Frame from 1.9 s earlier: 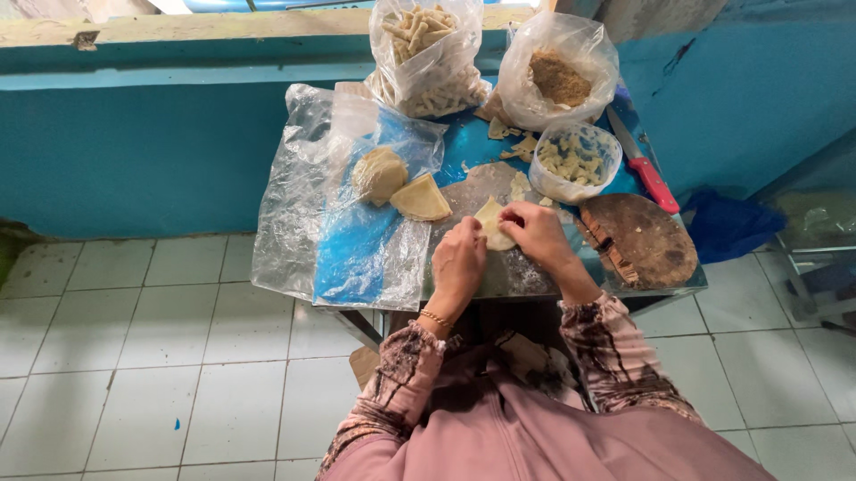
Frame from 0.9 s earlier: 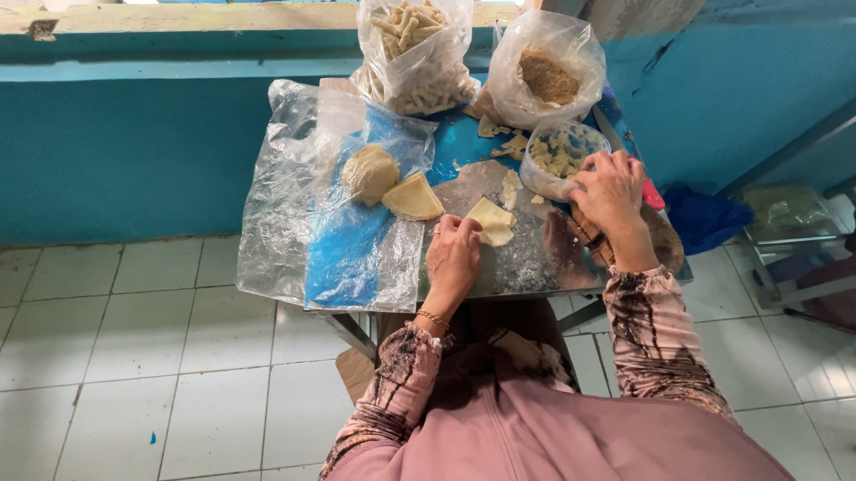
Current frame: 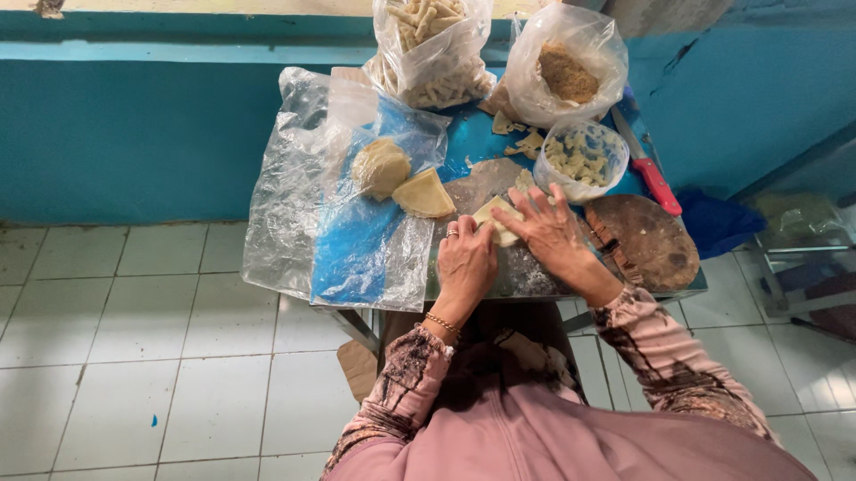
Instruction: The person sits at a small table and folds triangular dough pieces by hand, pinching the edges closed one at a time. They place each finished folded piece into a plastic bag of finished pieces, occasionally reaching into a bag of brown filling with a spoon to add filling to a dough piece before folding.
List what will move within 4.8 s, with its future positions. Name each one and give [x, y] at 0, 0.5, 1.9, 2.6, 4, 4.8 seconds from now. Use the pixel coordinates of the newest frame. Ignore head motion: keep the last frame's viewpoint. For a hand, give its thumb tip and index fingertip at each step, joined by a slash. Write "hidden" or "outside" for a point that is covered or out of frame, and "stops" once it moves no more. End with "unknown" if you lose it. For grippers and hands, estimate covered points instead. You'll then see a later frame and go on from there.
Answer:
small pale plastic spoon: hidden hidden hidden [564, 74] [519, 222] [524, 228]
right hand: [524, 223]/[497, 207] [500, 217]/[483, 192] [560, 97]/[576, 88] [576, 75]/[580, 77] [530, 223]/[530, 216] [542, 220]/[539, 217]

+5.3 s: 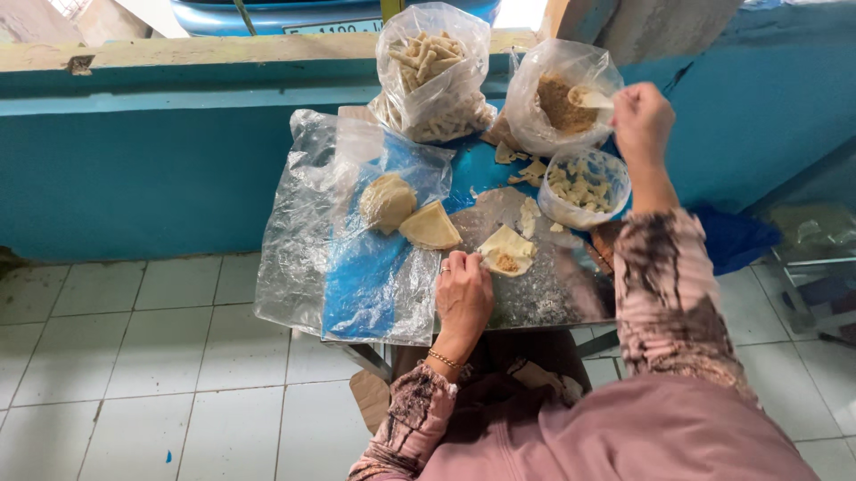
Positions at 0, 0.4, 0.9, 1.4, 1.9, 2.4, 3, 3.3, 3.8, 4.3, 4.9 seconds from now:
triangular dough wrapper: [507, 251] [505, 250] [500, 248] [506, 272] stops
left hand: [485, 270]/[479, 259] [485, 264]/[479, 263] [484, 253]/[479, 252] [502, 276]/[502, 271] [494, 278]/[496, 275] [492, 275]/[491, 271] [496, 277]/[493, 278] [497, 273]/[497, 272] [494, 276]/[492, 277] [498, 285]/[497, 286] [495, 278]/[497, 275]
right hand: [618, 91]/[617, 97] [540, 236]/[544, 234] [519, 254]/[526, 251] [511, 277]/[513, 268] [511, 282]/[506, 276] [509, 286]/[506, 277] [505, 276]/[510, 271] [506, 276]/[508, 271] [509, 278]/[508, 270] [507, 279]/[511, 274] [517, 274]/[510, 266]

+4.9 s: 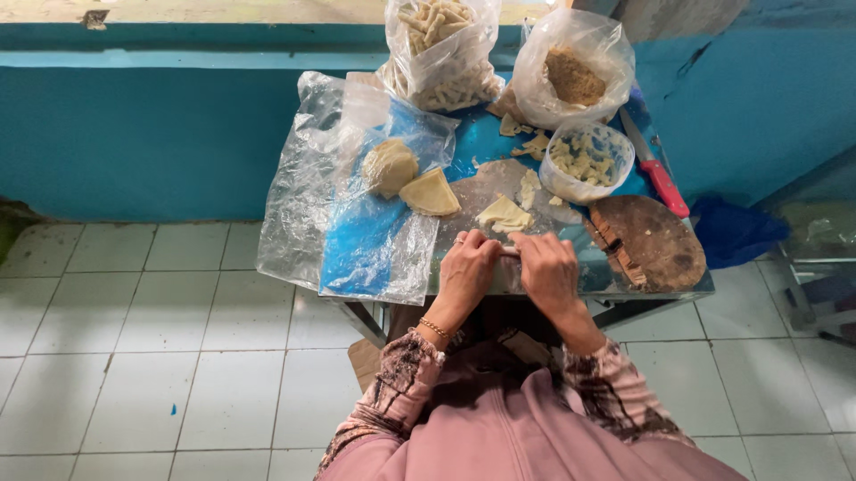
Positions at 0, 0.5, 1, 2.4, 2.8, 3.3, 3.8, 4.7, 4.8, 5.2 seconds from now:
triangular dough wrapper: [508, 250] [500, 228] [482, 35] hidden hidden hidden hidden hidden hidden hidden
triangular dough wrapper: [504, 215] [504, 215] [504, 215] [517, 241] stops
left hand: [495, 254]/[497, 251] [493, 232]/[490, 235] [490, 248]/[489, 239] [502, 248]/[501, 244] [503, 248]/[504, 244] [501, 246]/[503, 241] [502, 250]/[502, 245] stops
right hand: [516, 250]/[510, 242] [507, 230]/[509, 220] [481, 45]/[485, 29] [567, 203]/[577, 171] [571, 199]/[581, 184] [577, 200]/[586, 184] [529, 230]/[509, 220] [537, 240]/[513, 231] [541, 243]/[521, 237] [536, 246]/[509, 232]

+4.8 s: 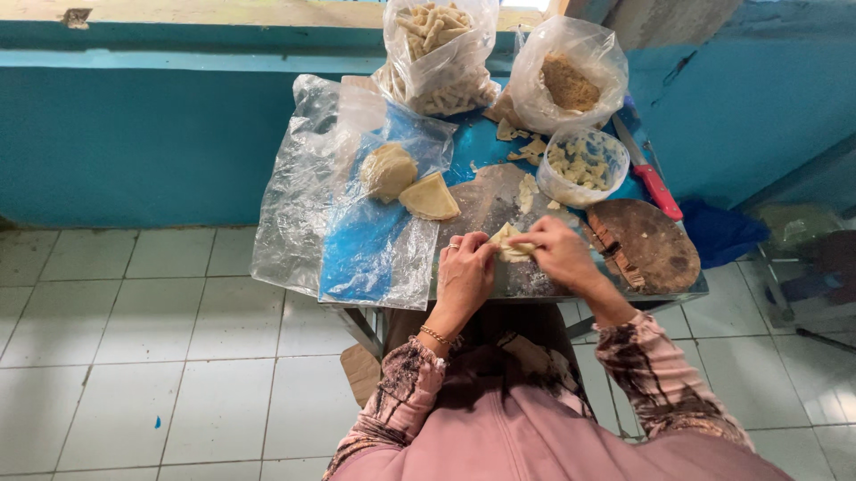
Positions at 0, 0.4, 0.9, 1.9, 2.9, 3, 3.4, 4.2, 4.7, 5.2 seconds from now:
small pale plastic spoon: hidden hidden hidden hidden [522, 237] [519, 237] [524, 240] [528, 242] [534, 239] [589, 77]
left hand: [493, 259]/[496, 249] [493, 259]/[495, 251] [495, 261]/[496, 253] [496, 277]/[497, 267] [495, 256]/[504, 239] [494, 259]/[503, 243] [506, 251]/[506, 244] [505, 252]/[504, 249] [516, 252]/[517, 245] [490, 256]/[480, 251]
right hand: [535, 246]/[516, 241] [531, 250]/[504, 236] [582, 194]/[581, 190] [586, 115]/[576, 110] [545, 241]/[536, 230] [550, 248]/[536, 232] [545, 246]/[538, 233] [548, 243]/[544, 233] [549, 237]/[546, 233] [616, 73]/[614, 72]

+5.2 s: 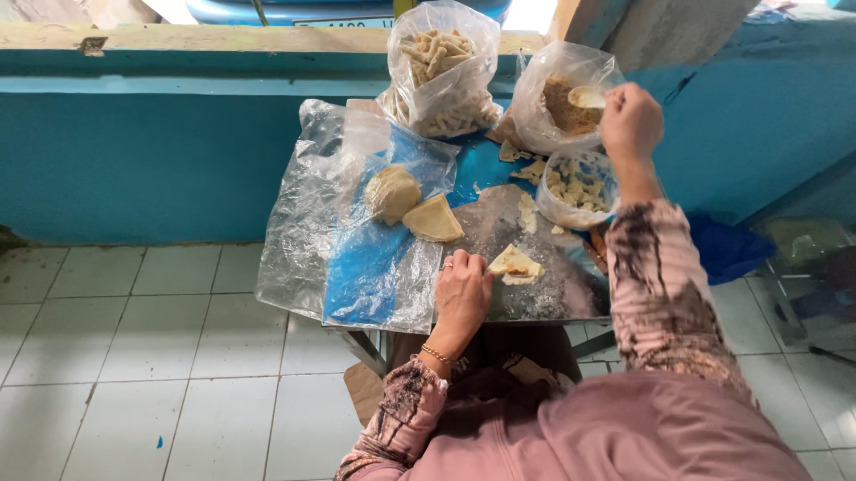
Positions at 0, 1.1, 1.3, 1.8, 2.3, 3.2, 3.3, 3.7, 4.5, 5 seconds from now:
triangular dough wrapper: [516, 266] [510, 259] [511, 259] [509, 256] [502, 253] [505, 258] [505, 256] [506, 255] [506, 258] [503, 247]
left hand: [493, 275]/[484, 270] [500, 268]/[496, 262] [498, 274]/[499, 266] [499, 278]/[499, 271] [499, 252]/[495, 253] [495, 259]/[496, 260] [496, 256]/[495, 256] [502, 259]/[500, 257] [502, 253]/[503, 254] [488, 247]/[492, 229]
right hand: [617, 93]/[614, 93] [522, 272]/[521, 260] [520, 280]/[517, 265] [515, 281]/[509, 263] [506, 256]/[509, 250] [510, 266]/[510, 260] [511, 271]/[509, 264] [510, 255]/[513, 251] [515, 261]/[518, 255] [507, 270]/[513, 242]

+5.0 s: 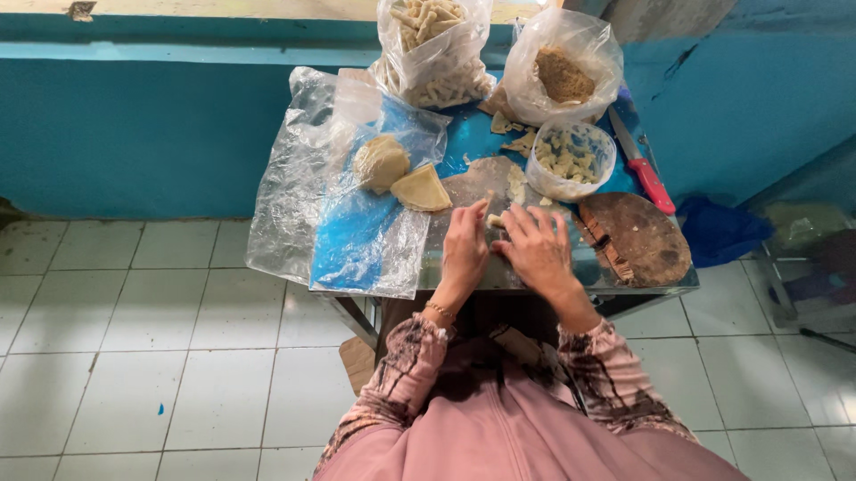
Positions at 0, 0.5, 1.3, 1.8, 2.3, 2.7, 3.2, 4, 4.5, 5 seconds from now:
triangular dough wrapper: [495, 222] [477, 48] hidden hidden hidden hidden hidden hidden hidden hidden
triangular dough wrapper: hidden hidden [428, 181] [490, 230] [501, 232] [502, 231] [497, 230] [499, 229] [501, 240] [501, 240]
left hand: [480, 222]/[484, 204] [486, 245]/[494, 230] [457, 233]/[459, 216] [431, 224]/[433, 208] [478, 251]/[483, 243] [480, 252]/[485, 241] [480, 252]/[484, 242] [479, 251]/[481, 244] [478, 262]/[480, 252] [478, 266]/[479, 252]
right hand: [499, 246]/[505, 217] [491, 50]/[487, 46] [439, 176]/[436, 173] [509, 244]/[499, 235] [569, 197]/[584, 173] [574, 189]/[579, 179] [528, 232]/[503, 214] [545, 233]/[521, 219] [565, 109]/[574, 103] [594, 90]/[592, 88]

